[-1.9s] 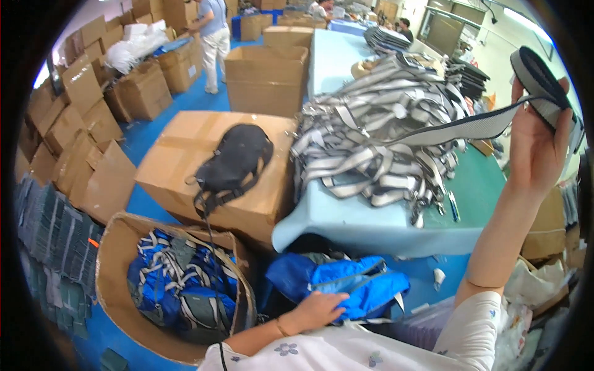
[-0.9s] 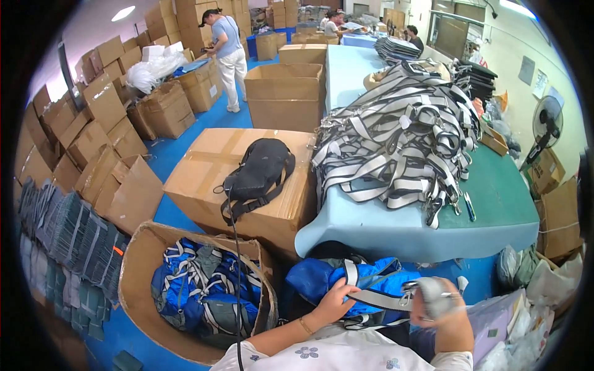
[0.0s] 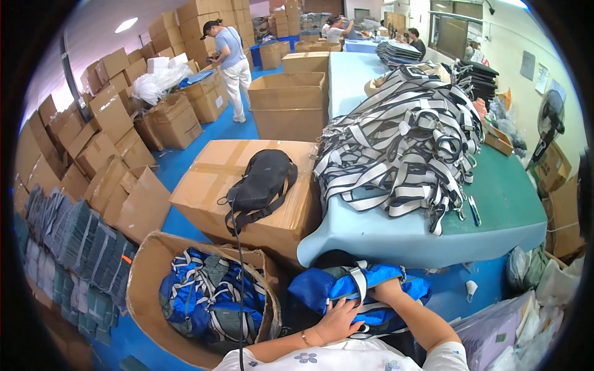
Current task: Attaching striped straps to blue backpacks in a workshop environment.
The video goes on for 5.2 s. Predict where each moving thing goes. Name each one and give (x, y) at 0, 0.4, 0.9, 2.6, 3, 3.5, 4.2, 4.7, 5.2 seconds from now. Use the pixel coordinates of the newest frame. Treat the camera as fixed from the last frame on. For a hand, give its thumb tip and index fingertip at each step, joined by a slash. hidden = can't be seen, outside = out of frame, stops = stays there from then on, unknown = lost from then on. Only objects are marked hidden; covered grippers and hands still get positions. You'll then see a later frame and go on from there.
blue backpack: (357, 295) (365, 294) (365, 298) (364, 295) (363, 298) (367, 294) (376, 295) (367, 296) (367, 297)
grey striped strap with clips: (362, 289) (359, 290) (363, 295) (367, 300) (375, 295) (388, 289) (368, 289) (348, 308) (360, 298)
left hand: (362, 324)/(362, 302) (366, 318)/(360, 292) (366, 323)/(363, 294) (334, 296)/(334, 280) (333, 302)/(340, 284) (321, 298)/(335, 276) (321, 299)/(327, 279) (325, 316)/(332, 306) (333, 307)/(344, 298)
right hand: (368, 285)/(367, 275) (382, 280)/(383, 271) (389, 293)/(396, 287) (380, 273)/(367, 276) (377, 281)/(376, 271) (396, 273)/(404, 260) (369, 288)/(367, 281) (330, 316)/(335, 310) (341, 306)/(348, 301)

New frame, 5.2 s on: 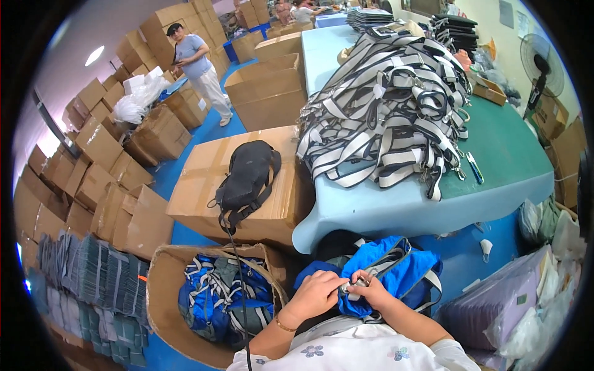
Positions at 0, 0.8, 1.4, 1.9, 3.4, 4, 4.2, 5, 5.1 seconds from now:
grey striped strap with clips: (364, 278) (367, 279) (367, 269) (369, 274) (374, 269) (357, 296) (358, 289) (355, 279) (331, 277)
left hand: (337, 292)/(346, 281) (348, 286)/(352, 281) (343, 282)/(349, 275) (344, 285)/(351, 275) (345, 281)/(350, 273) (347, 294)/(353, 291) (347, 292)/(354, 282) (316, 285)/(330, 265) (358, 298)/(368, 284)
right hand: (347, 289)/(353, 282) (349, 290)/(348, 285) (355, 277)/(359, 271) (350, 291)/(355, 285) (356, 295)/(354, 290) (362, 302)/(361, 297) (369, 291)/(364, 283) (400, 281)/(404, 260) (396, 287)/(401, 267)

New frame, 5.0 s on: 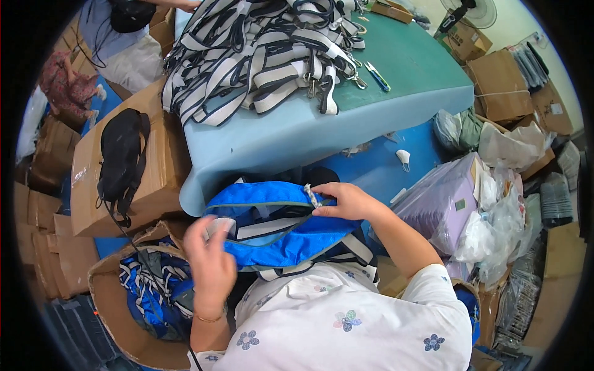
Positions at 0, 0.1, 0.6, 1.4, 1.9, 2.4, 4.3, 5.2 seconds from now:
blue backpack: (283, 227) (282, 230) (270, 244) (269, 229) (279, 228) (287, 218) (270, 237) (275, 227)
grey striped strap with clips: (260, 229) (235, 235) (194, 275) (221, 256) (235, 245) (246, 259) hidden hidden
left hand: (221, 251)/(224, 224) (271, 251)/(275, 232) (277, 235)/(268, 242) (247, 246)/(241, 231) (232, 247)/(224, 240) (245, 262)/(240, 250) (259, 248)/(259, 234) (274, 236)/(271, 228)
right hand: (315, 215)/(313, 190) (312, 223)/(310, 199) (316, 230)/(313, 213) (264, 241)/(252, 223) (257, 238)/(258, 228) (262, 249)/(266, 239) (289, 224)/(286, 221) (281, 244)/(274, 221)

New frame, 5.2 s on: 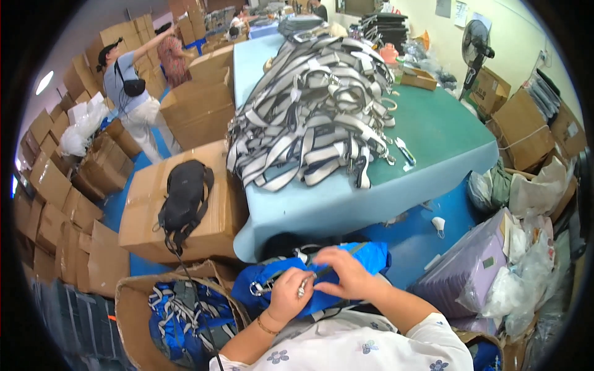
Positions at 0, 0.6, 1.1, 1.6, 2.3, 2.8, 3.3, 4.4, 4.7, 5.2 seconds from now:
blue backpack: (314, 274) (326, 278) (322, 282) (321, 276) (323, 277) (323, 284) (320, 282) (348, 286) (468, 311) hidden
left hand: (312, 282)/(310, 275) (249, 264)/(250, 252) (286, 277)/(289, 274) (302, 296)/(308, 281) (301, 298)/(305, 287) (304, 306)/(308, 297) (294, 291)/(284, 293) (249, 268)/(250, 251) (288, 266)/(291, 247) (263, 294)/(261, 284)
right hand: (317, 288)/(314, 268) (321, 277)/(338, 270) (335, 287)/(342, 279) (326, 288)/(330, 280) (320, 302)/(313, 296) (342, 288)/(340, 285) (340, 289)/(341, 285) (352, 290)/(369, 287) (545, 331)/(549, 319) (501, 325)/(504, 315)

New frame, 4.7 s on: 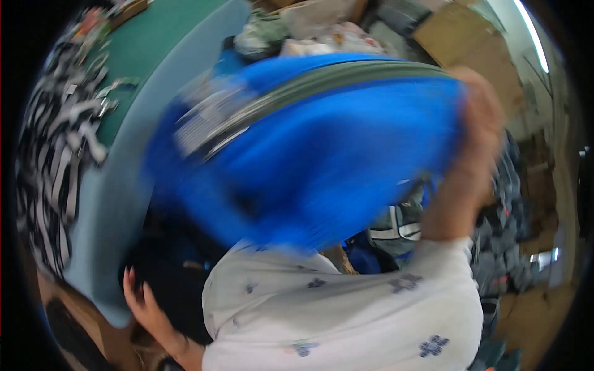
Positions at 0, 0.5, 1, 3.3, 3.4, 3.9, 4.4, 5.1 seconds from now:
blue backpack: outside outside (229, 358) (143, 282) (145, 281) (119, 291) (131, 282) (151, 263)
left hand: (142, 283)/(126, 267) (171, 316)/(160, 312) (220, 334)/(213, 329) (187, 313)/(187, 315) (192, 316)/(188, 311) (155, 311)/(130, 305) (134, 320)/(135, 334) (190, 267)/(172, 268)
right hand: (459, 99)/(450, 83) (382, 124)/(376, 114) (301, 102)/(295, 97) (179, 302)/(160, 305) (171, 282)/(160, 285) (139, 257)/(139, 257) (157, 144)/(159, 153) unknown

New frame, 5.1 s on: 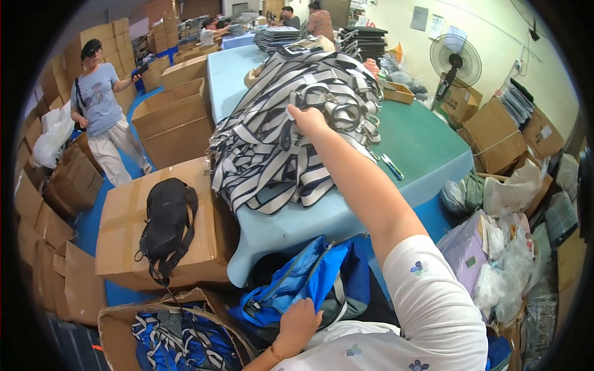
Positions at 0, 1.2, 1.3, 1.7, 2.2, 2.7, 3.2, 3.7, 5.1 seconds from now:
blue backpack: (306, 288) (305, 295) (304, 291) (305, 300) (318, 300) (320, 299) (316, 292) (319, 295) (321, 295)
grey striped strap with clips: (291, 125) (318, 297) (302, 311) (296, 323) (299, 291) (311, 287) (283, 306) (311, 308) (298, 302)
left hand: (322, 314)/(309, 303) (300, 315)/(289, 291) (304, 322)/(298, 299) (334, 343)/(331, 315) (318, 318)/(307, 321) (329, 326)/(322, 326) (286, 308)/(285, 287) (322, 320)/(320, 319) (279, 313)/(272, 303)
right hand: (288, 106)/(297, 119) (346, 271)/(340, 265) (323, 297)/(325, 291) (318, 303)/(321, 300) (350, 287)/(350, 284) (285, 283)/(293, 277) (315, 318)/(313, 318) (307, 306)/(307, 295) (293, 311)/(291, 304)

